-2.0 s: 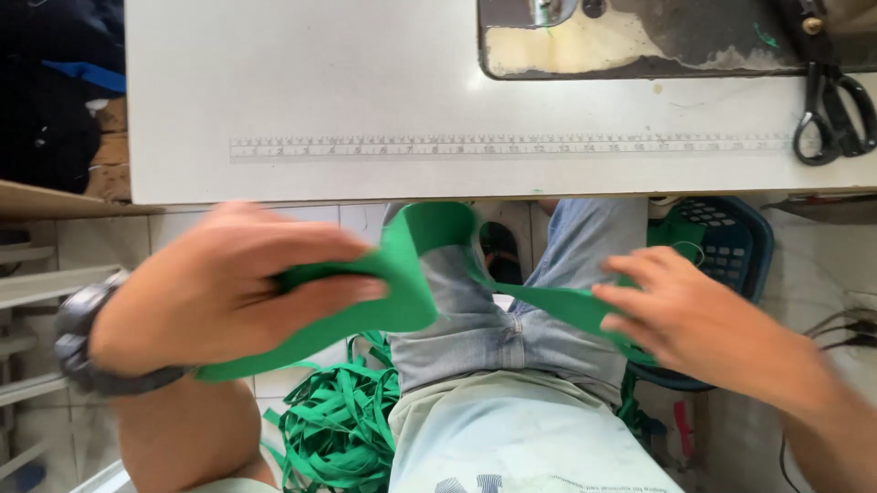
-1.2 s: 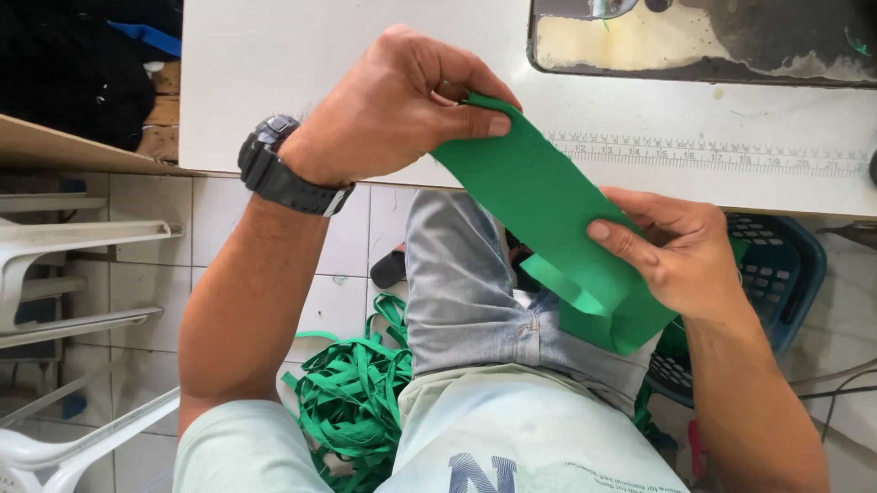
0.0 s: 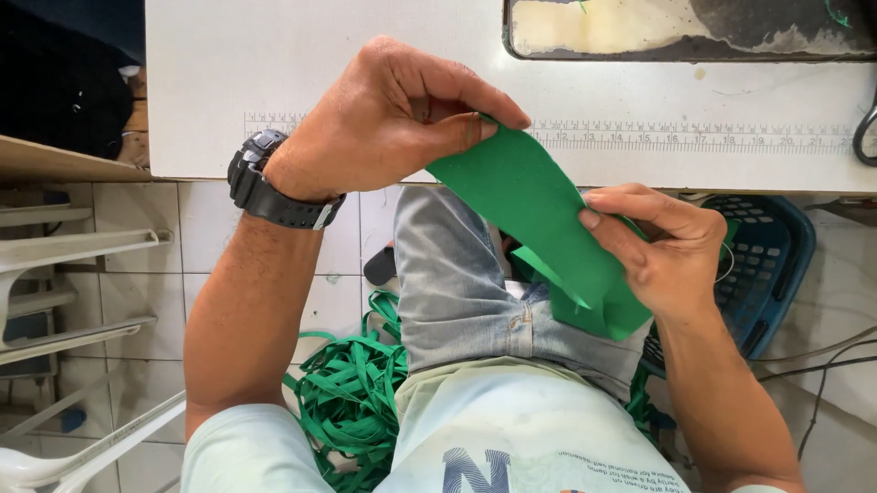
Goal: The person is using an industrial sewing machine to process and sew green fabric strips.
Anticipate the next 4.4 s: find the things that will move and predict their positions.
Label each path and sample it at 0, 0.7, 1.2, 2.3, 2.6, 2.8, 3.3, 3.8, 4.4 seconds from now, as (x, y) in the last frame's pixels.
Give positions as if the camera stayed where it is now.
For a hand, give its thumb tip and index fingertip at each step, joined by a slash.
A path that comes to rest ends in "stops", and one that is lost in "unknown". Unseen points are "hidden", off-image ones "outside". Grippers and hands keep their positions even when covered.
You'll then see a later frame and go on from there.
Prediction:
wide green fabric strip: (548, 222) (541, 222) (529, 221) (520, 216) (518, 223) (520, 224) (533, 183) (535, 163) (536, 146)
left hand: (492, 123)/(524, 125) (529, 141)/(535, 131) (548, 141)/(551, 140) (567, 134)/(555, 132) (578, 140)/(545, 144) (576, 132)/(544, 136) (591, 50)/(563, 57) (596, 27)/(572, 12) (567, 39)/outside
right hand: (584, 216)/(593, 205) (575, 209)/(594, 217) (561, 208)/(553, 182) (547, 234)/(546, 214) (538, 224)/(547, 215) (537, 218)/(547, 213) (559, 143)/(570, 136) (557, 117)/(559, 114) (553, 117)/(566, 74)

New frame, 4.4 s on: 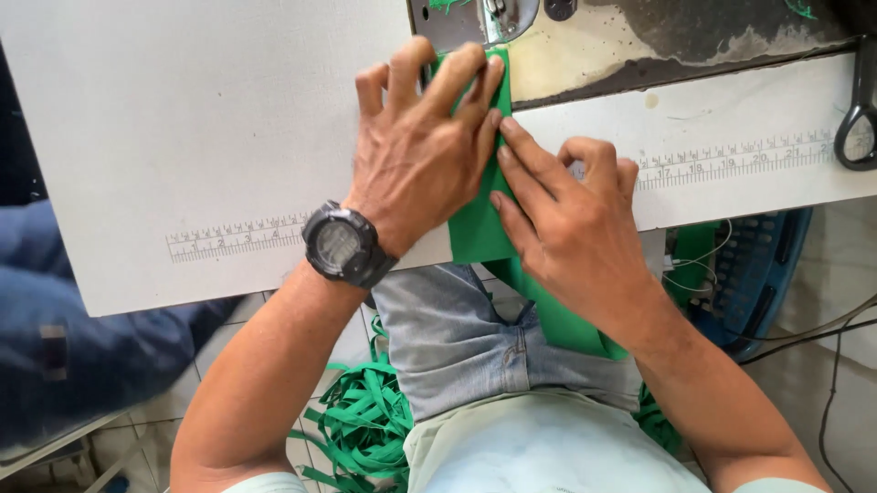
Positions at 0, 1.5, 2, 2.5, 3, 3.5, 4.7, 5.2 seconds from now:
wide green fabric strip: (482, 226) (483, 227) (498, 270) (497, 282) (500, 261) (491, 196) (500, 243) (495, 199)
left hand: (493, 105)/(493, 62) (479, 55)/(467, 26) (480, 184)/(517, 152) (491, 190)/(521, 153) (491, 183)/(523, 149) (480, 112)/(516, 67) (486, 182)/(520, 157) (479, 100)/(514, 71)
right hand: (495, 191)/(500, 144) (494, 182)/(499, 116) (506, 313)/(527, 294) (525, 333)/(529, 313) (531, 335)/(531, 309) (531, 272)/(530, 243) (531, 330)/(535, 290) (523, 270)/(530, 217)

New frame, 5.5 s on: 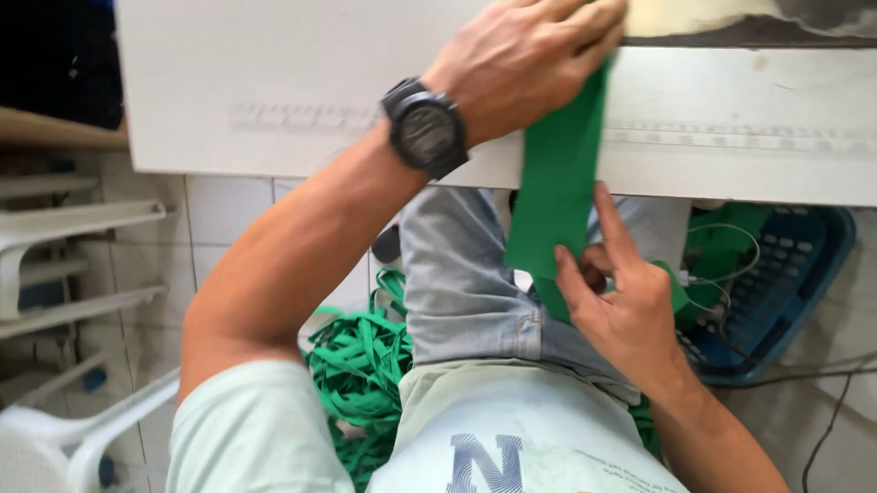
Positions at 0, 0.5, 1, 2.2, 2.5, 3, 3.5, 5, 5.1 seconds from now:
wide green fabric strip: (559, 171) (553, 218) (560, 207) (568, 203) (566, 200) (565, 197) (573, 180) (557, 191) (557, 189)
left hand: (582, 46)/(624, 18) (566, 141)/(611, 114) (564, 141)/(618, 119) (581, 147)/(618, 58) (579, 146)/(618, 58) (574, 145)/(623, 60) (571, 134)/(624, 43) (565, 122)/(622, 76) (562, 123)/(622, 75)
right hand: (563, 255)/(602, 187) (557, 319)/(588, 260) (560, 315)/(587, 261) (565, 316)/(589, 266) (563, 314)/(587, 264) (563, 316)/(587, 265) (564, 306)/(585, 254) (545, 323)/(571, 260) (545, 322)/(570, 259)

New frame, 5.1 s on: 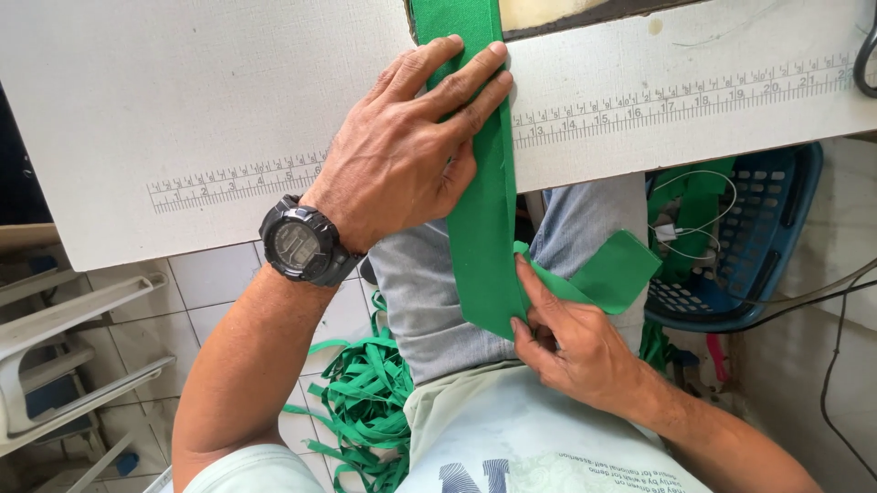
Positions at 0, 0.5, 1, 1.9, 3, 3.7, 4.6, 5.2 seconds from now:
wide green fabric strip: (485, 199) (485, 198) (482, 158) (491, 199) (484, 174) (492, 199) (484, 185) (490, 187)
left hand: (469, 136)/(511, 78) (478, 141)/(511, 78) (461, 69)/outside (471, 144)/(513, 90) (462, 65)/(509, 9) (476, 133)/(516, 100) (467, 88)/(514, 42) (473, 127)/(511, 82)
right hand: (514, 327)/(519, 262) (516, 335)/(523, 272) (518, 286)/(520, 218) (517, 333)/(531, 271) (503, 305)/(525, 229) (525, 328)/(536, 268) (503, 308)/(519, 257) (527, 317)/(534, 263)

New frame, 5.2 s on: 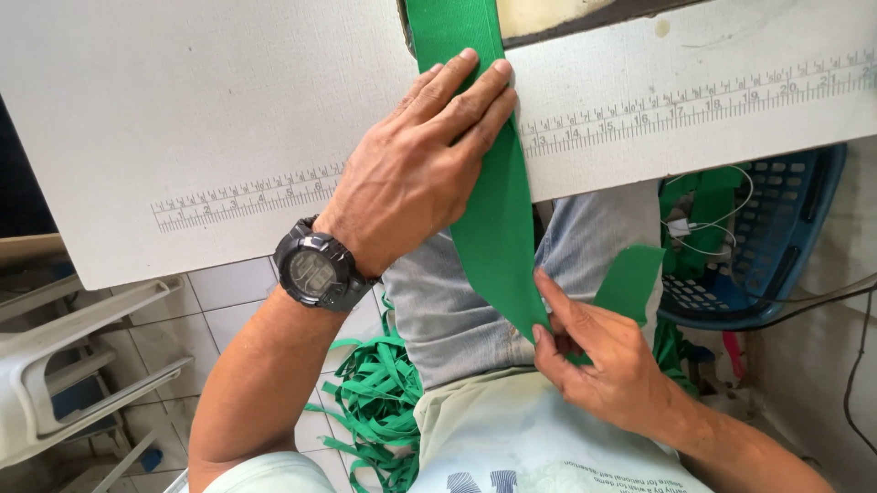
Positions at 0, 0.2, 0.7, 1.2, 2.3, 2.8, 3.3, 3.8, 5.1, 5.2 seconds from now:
wide green fabric strip: (496, 199) (495, 177) (499, 191) (499, 209) (482, 147) (492, 208) (495, 205) (498, 198) (494, 168) (489, 156)
left hand: (477, 138)/(515, 92) (476, 110)/(513, 62) (476, 111)/(515, 51) (494, 144)/(514, 98) (470, 46)/outside (486, 132)/(516, 78) (490, 136)/(512, 86) (491, 131)/(510, 85) (487, 95)/(507, 37) (479, 72)/(505, 15)
right hand: (536, 329)/(542, 275) (534, 304)/(537, 250) (508, 302)/(514, 257) (532, 338)/(541, 289) (518, 267)/(519, 212) (520, 343)/(538, 272) (523, 338)/(536, 282) (532, 341)/(545, 288) (528, 304)/(531, 258) (524, 290)/(525, 243)

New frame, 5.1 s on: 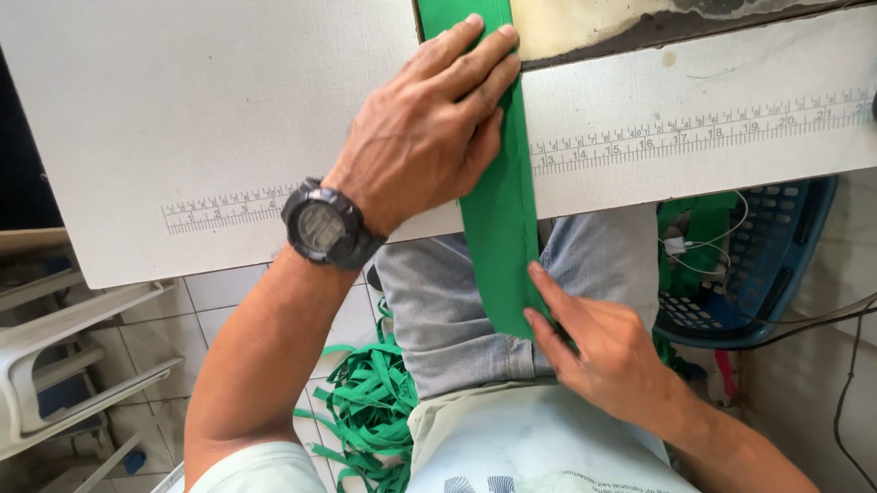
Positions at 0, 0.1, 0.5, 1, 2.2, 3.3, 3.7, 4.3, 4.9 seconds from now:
wide green fabric strip: (503, 185) (498, 173) (501, 197) (504, 215) (497, 174) (506, 212) (501, 170) (512, 193) (511, 189)
left hand: (499, 115)/(521, 60) (493, 93)/(519, 40) (494, 128)/(527, 72) (499, 161)/(523, 115) (475, 74)/(507, 34) (498, 160)/(523, 113) (490, 89)/(519, 38) (497, 142)/(524, 93) (496, 148)/(523, 102)
right hand: (531, 318)/(536, 274) (527, 304)/(530, 258) (518, 342)/(536, 279) (532, 353)/(544, 303) (519, 313)/(541, 249) (536, 366)/(543, 315) (530, 310)/(535, 257) (528, 305)/(550, 249) (530, 299)/(544, 253)

